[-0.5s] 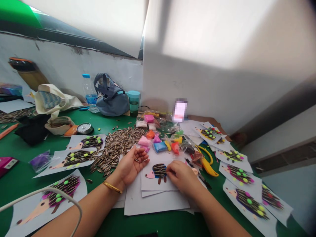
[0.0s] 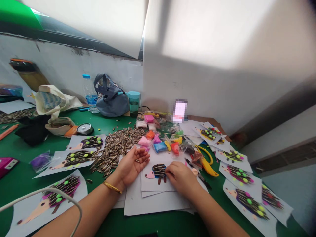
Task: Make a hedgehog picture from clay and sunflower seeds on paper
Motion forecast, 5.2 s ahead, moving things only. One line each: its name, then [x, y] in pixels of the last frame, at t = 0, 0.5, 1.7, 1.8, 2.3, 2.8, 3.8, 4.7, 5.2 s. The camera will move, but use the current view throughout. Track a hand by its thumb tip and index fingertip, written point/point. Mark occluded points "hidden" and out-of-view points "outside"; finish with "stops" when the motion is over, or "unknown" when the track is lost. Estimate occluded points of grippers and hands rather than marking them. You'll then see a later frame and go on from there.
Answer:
striped sunflower seed: [139, 159] hidden [166, 174] [165, 174] [164, 175] hidden hidden hidden hidden
left hand: [136, 147]/[143, 150] [148, 154]/[165, 160] [155, 191]/[161, 162] [155, 191]/[161, 162] [156, 192]/[161, 162] [133, 154]/[130, 150] [160, 172]/[159, 170] [159, 175]/[160, 179] [157, 172]/[158, 179]
right hand: [169, 172]/[166, 177] [153, 180]/[149, 176] [170, 174]/[167, 178] [170, 174]/[167, 178] [168, 174]/[166, 179] [174, 171]/[169, 172] [167, 173]/[160, 171] [161, 176]/[159, 180] [159, 173]/[160, 180]

